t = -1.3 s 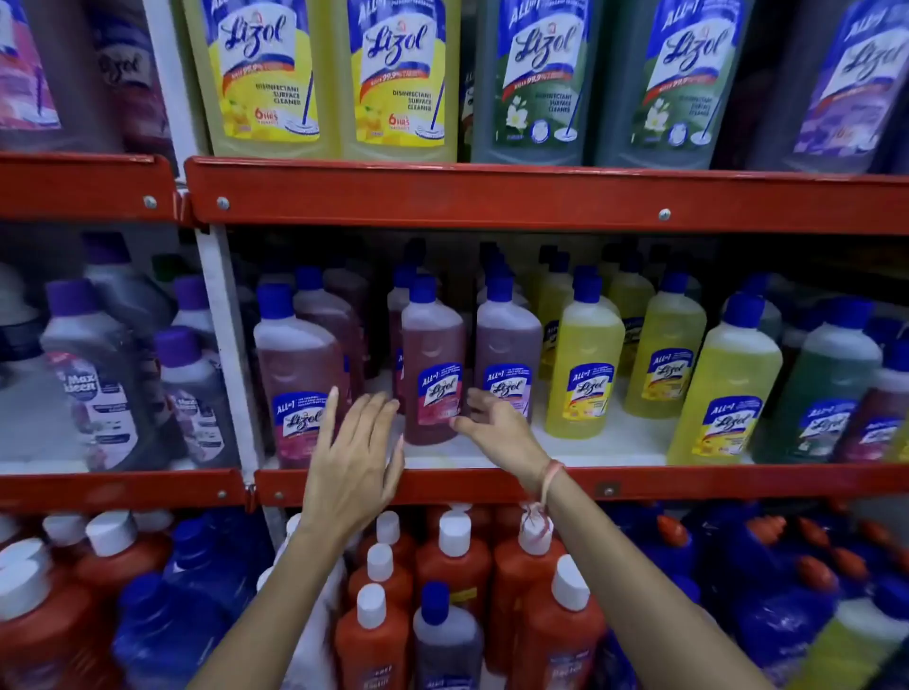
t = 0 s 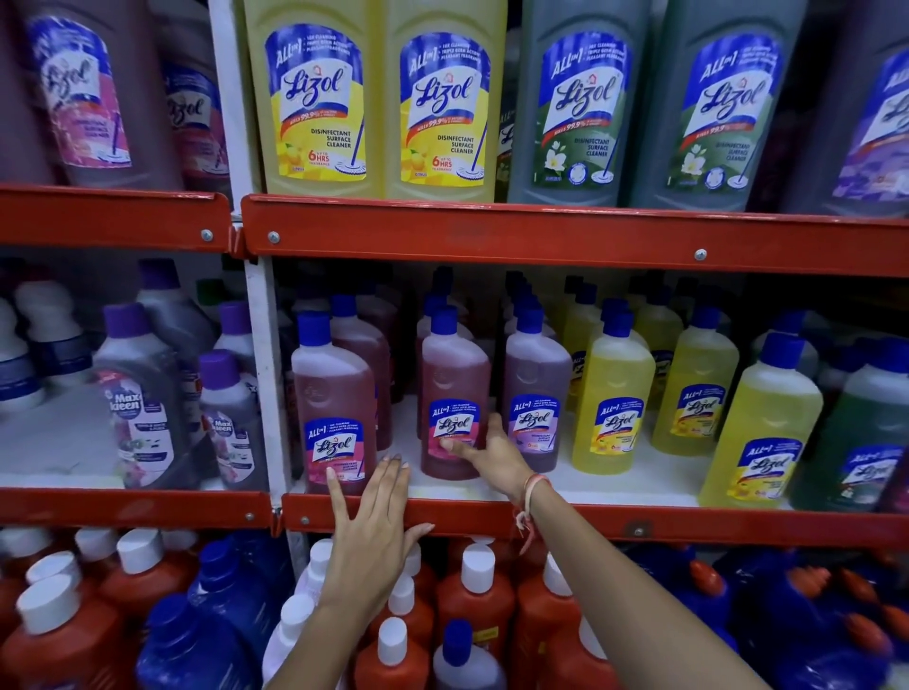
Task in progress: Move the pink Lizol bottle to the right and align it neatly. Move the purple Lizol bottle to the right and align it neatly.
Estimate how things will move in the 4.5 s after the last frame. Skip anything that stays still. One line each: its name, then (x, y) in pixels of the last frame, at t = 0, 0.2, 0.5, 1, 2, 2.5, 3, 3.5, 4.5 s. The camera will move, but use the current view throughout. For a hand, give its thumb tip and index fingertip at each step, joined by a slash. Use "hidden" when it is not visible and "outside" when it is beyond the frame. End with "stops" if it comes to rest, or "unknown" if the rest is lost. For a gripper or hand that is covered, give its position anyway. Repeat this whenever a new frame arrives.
pink Lizol bottle: (453, 400) (452, 405) (446, 414) stops
purple Lizol bottle: (535, 394) (535, 394) (535, 394) (535, 394) (532, 401) (537, 419) stops
yellow Lizol bottle: (614, 398) (614, 398) (614, 398) (614, 398) (614, 398) (614, 398) (614, 398) (617, 401) (632, 422)
right hand: (443, 444)/(472, 426) (440, 450)/(468, 425) (433, 465)/(462, 436) (437, 474)/(462, 443) (514, 431)/(546, 404) (521, 462)/(546, 419) (607, 426)/(644, 413) (605, 418)/(625, 405) (633, 427)/(657, 414)

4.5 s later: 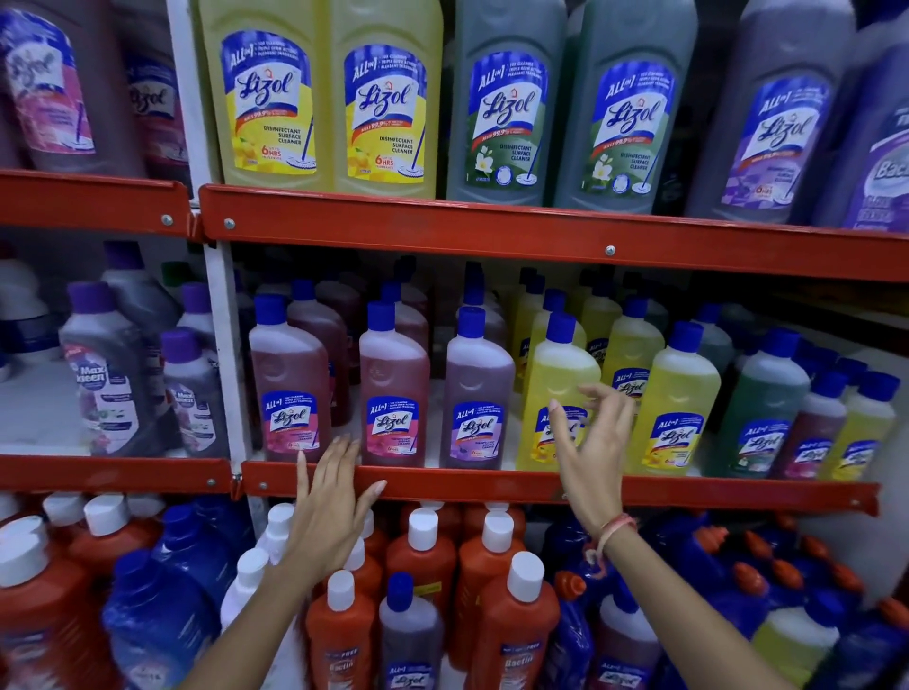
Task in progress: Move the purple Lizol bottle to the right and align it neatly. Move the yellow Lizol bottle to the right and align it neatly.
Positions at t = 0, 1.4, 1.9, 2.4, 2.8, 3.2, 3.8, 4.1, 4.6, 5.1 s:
yellow Lizol bottle: (558, 398) (561, 398) (561, 398) (561, 398) (561, 398) (561, 398) (561, 398) (561, 398) (574, 401) (576, 402)
left hand: (380, 477)/(355, 441) (323, 398)/(370, 406) (314, 402)/(361, 407) (366, 425)/(400, 442) (434, 405)/(446, 402) (444, 399)/(458, 402) (447, 415)/(473, 424) (541, 425)/(536, 417) (540, 404)/(554, 411) (537, 411)/(549, 417)
right hand: (554, 400)/(576, 390) (411, 415)/(420, 406) (412, 415)/(417, 407) (497, 421)/(496, 412) (504, 412)/(483, 413) (515, 407)/(490, 409) (572, 420)/(538, 427) (610, 425)/(596, 420) (620, 417)/(595, 410) (623, 418)/(604, 409)

